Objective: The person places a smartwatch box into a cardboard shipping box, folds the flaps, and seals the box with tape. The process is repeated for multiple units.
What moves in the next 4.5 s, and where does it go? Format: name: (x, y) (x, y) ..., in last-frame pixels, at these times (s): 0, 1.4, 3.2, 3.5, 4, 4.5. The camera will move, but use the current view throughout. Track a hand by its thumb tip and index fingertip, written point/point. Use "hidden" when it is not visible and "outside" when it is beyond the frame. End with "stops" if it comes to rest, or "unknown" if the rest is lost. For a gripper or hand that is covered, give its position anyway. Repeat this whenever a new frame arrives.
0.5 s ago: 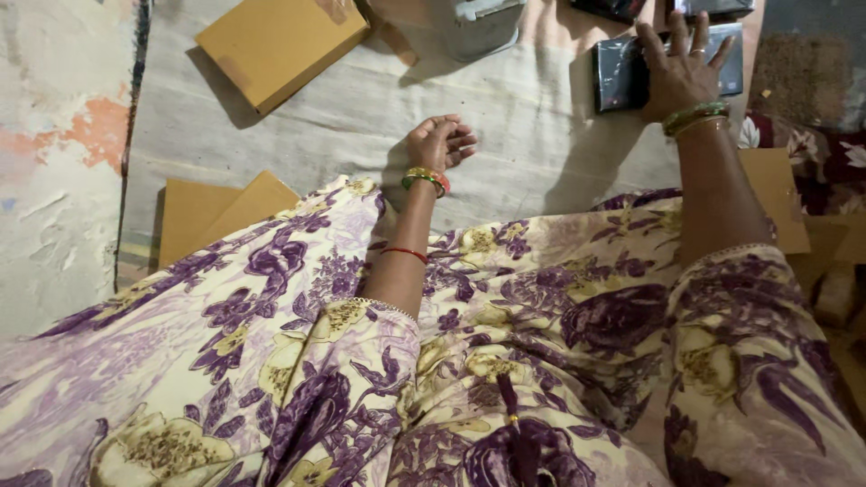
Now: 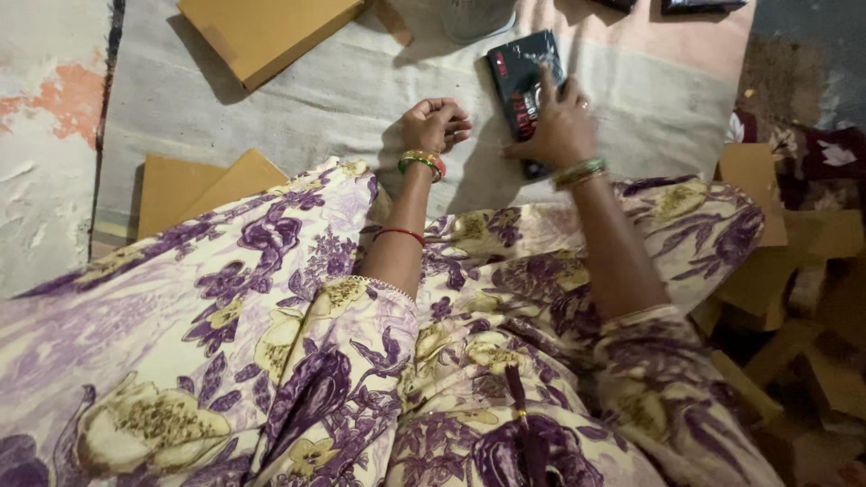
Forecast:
black smartwatch box: (530, 103) (479, 60) (584, 22) (652, 27) (650, 51) (677, 33)
brown cardboard shipping box: (268, 24) (268, 24) (393, 18) (491, 41) (535, 69) (551, 60)
left hand: (456, 104)/(454, 103) (498, 51)/outside outside outside/(435, 4) outside/(479, 23) outside/(480, 39)
right hand: (506, 156)/(554, 59) (529, 86)/(492, 92) (673, 53)/(695, 20) (747, 71)/(768, 25) (723, 107)/(793, 57) (764, 90)/(818, 39)

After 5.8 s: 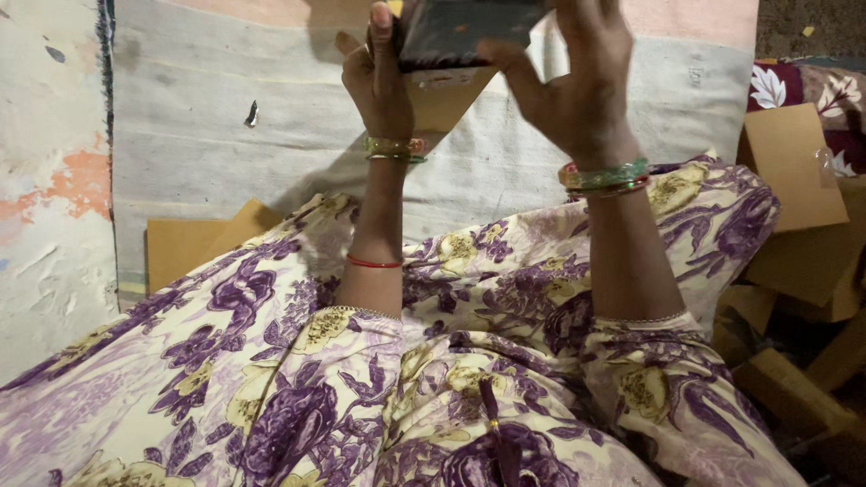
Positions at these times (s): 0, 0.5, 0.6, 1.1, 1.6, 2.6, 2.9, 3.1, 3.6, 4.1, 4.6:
black smartwatch box: (467, 31) (433, 49) (434, 49) (429, 55) (434, 52) hidden hidden hidden hidden hidden hidden
brown cardboard shipping box: (441, 84) (442, 68) (442, 68) (425, 70) (434, 70) (434, 69) (431, 71) (426, 72) (424, 68) (416, 75) (417, 66)
left hand: (374, 33)/(392, 75) (376, 58)/(378, 27) (374, 56)/(369, 26) (366, 42)/(377, 24) (385, 29)/(385, 12) (417, 51)/(407, 11) (407, 51)/(413, 23) (406, 32)/(410, 22) (401, 41)/(401, 24) (407, 55)/(396, 43) (402, 54)/(390, 43)
right hand: (490, 46)/outside (515, 16)/outside (511, 21)/outside (527, 19)/outside (473, 49)/(479, 2) (467, 47)/(463, 11) (464, 49)/(456, 19) (463, 55)/(451, 23) (457, 70)/(438, 39) (440, 76)/(425, 57) outside

